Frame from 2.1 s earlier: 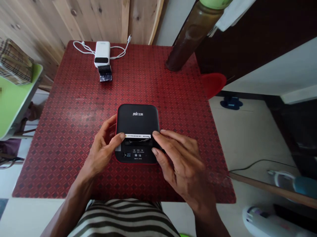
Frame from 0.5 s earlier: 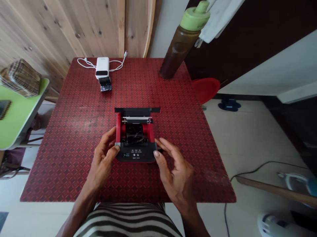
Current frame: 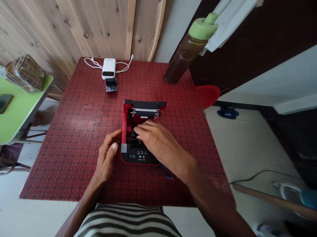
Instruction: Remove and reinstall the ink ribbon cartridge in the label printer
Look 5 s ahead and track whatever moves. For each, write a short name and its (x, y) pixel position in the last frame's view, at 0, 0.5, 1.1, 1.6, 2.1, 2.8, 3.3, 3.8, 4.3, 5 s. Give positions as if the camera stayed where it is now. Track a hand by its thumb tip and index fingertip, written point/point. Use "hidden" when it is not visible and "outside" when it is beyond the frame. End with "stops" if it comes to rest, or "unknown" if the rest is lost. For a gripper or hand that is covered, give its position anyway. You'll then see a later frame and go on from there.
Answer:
black ribbon roll with thin white core: (135, 134) (136, 130) (177, 123) (164, 125) stops
black ribbon roll with thick white core: (164, 149) (164, 149) (164, 149) (164, 149) (164, 149) (178, 145) (155, 139) (138, 133) (137, 134) (138, 131)
left hand: (115, 142)/(123, 131) (115, 141)/(123, 131) (116, 140)/(122, 131) (117, 140)/(122, 130) (113, 137)/(121, 130) (149, 141)/(156, 138) (261, 191)/(277, 186) outside/(167, 216) (114, 151)/(120, 147) (116, 145)/(119, 141)
right hand: (138, 134)/(133, 137) (138, 130)/(132, 129) (170, 126)/(174, 119) (160, 128)/(162, 122) (170, 147)/(163, 137) (175, 150)/(167, 140) (161, 145)/(157, 134) (146, 136)/(137, 131) (144, 132)/(139, 133) (144, 143)/(142, 153)

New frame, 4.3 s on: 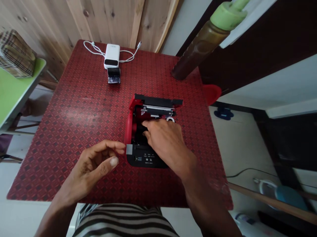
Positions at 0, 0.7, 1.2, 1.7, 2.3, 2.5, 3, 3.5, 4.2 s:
left hand: (120, 154)/(126, 149) (122, 146)/(124, 141) (120, 124)/(118, 119) (125, 91)/(134, 91) (139, 134)/(129, 114) (138, 138)/(131, 117) (138, 136)/(132, 117) (127, 146)/(127, 126) (134, 143)/(131, 125)
right hand: (149, 130)/(143, 132) (151, 143)/(149, 155) (160, 139)/(148, 149) (156, 146)/(148, 151) (159, 153)/(152, 152) (159, 154)/(154, 149) (166, 154)/(162, 141) (173, 161)/(167, 144) (167, 166)/(162, 144)

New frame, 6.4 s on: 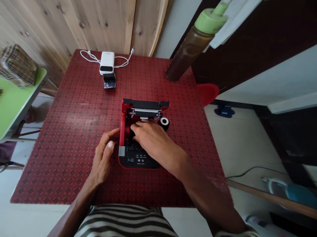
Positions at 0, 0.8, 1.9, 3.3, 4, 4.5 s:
black ribbon roll with thin white core: (164, 123) (164, 123) (164, 123) (138, 132) (135, 132) (137, 135)
black ribbon roll with thick white core: (135, 131) (184, 158) (163, 156) hidden hidden hidden
right hand: (135, 131)/(131, 133) (178, 163)/(178, 152) (189, 147)/(182, 142) (143, 135)/(135, 136) (140, 132)/(131, 134) (142, 145)/(137, 150)

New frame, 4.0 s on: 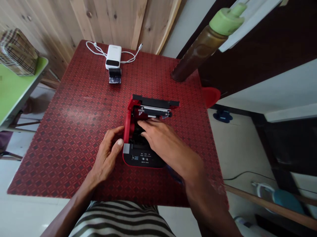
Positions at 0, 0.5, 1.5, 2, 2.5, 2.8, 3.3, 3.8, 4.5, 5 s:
black ribbon roll with thin white core: (139, 130) (142, 134) (142, 133) (143, 133) (144, 133) hidden hidden hidden hidden (144, 136)
left hand: (122, 138)/(126, 129) (122, 137)/(126, 129) (122, 137)/(126, 129) (114, 120)/(119, 115) (145, 84)/(141, 101) (138, 121)/(128, 101) (138, 136)/(132, 119) (138, 136)/(130, 119) (130, 144)/(127, 125) (129, 145)/(127, 126)
right hand: (145, 131)/(134, 132) (147, 144)/(142, 148) (155, 137)/(152, 147) (150, 151)/(147, 158) (156, 153)/(146, 153) (159, 155)/(146, 154) (162, 154)/(159, 145) (163, 155)/(160, 144) (164, 168)/(169, 158) (167, 168)/(170, 159)

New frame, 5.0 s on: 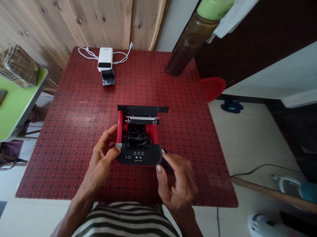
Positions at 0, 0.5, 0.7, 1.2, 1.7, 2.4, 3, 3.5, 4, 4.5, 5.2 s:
black ribbon roll with thin white core: (137, 135) (132, 133) (133, 129) (133, 129) (194, 120) (162, 137) (165, 135) stops
black ribbon roll with thick white core: (163, 152) (163, 152) (163, 152) (163, 152) (163, 152) (163, 152) (163, 152) (163, 154) (181, 158) (130, 129) (129, 130)
left hand: (121, 144)/(120, 126) (108, 133)/(115, 127) (110, 133)/(117, 129) (112, 133)/(119, 129) (113, 133)/(119, 129) (115, 134)/(119, 130) stops
right hand: (161, 165)/(161, 156) (137, 131)/(132, 132) (134, 128)/(131, 131) (136, 129)/(133, 130) (185, 122)/(192, 116) (159, 139)/(160, 134) (173, 148)/(173, 143) (162, 158)/(153, 149) (176, 158)/(169, 145) (140, 130)/(135, 133) (135, 130)/(129, 132)

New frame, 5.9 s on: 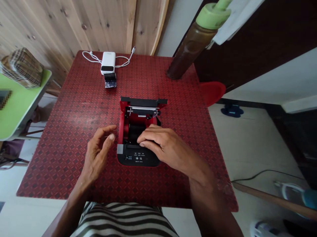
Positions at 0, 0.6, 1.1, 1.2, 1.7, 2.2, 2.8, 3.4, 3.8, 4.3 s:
left hand: (114, 133)/(116, 128) (121, 134)/(123, 127) (130, 142)/(133, 141) (132, 142)/(135, 139) (132, 139)/(134, 146) (131, 138)/(135, 143) (111, 89)/(124, 100) (126, 133)/(118, 117) (128, 134)/(124, 120) (119, 140)/(121, 125)
right hand: (139, 140)/(138, 149) (144, 138)/(141, 150) (143, 137)/(136, 142) (142, 141)/(134, 146) (142, 141)/(134, 142) (142, 139)/(139, 147) (148, 146)/(138, 148) (149, 151)/(138, 150) (150, 151)/(148, 137) (159, 160)/(159, 148)

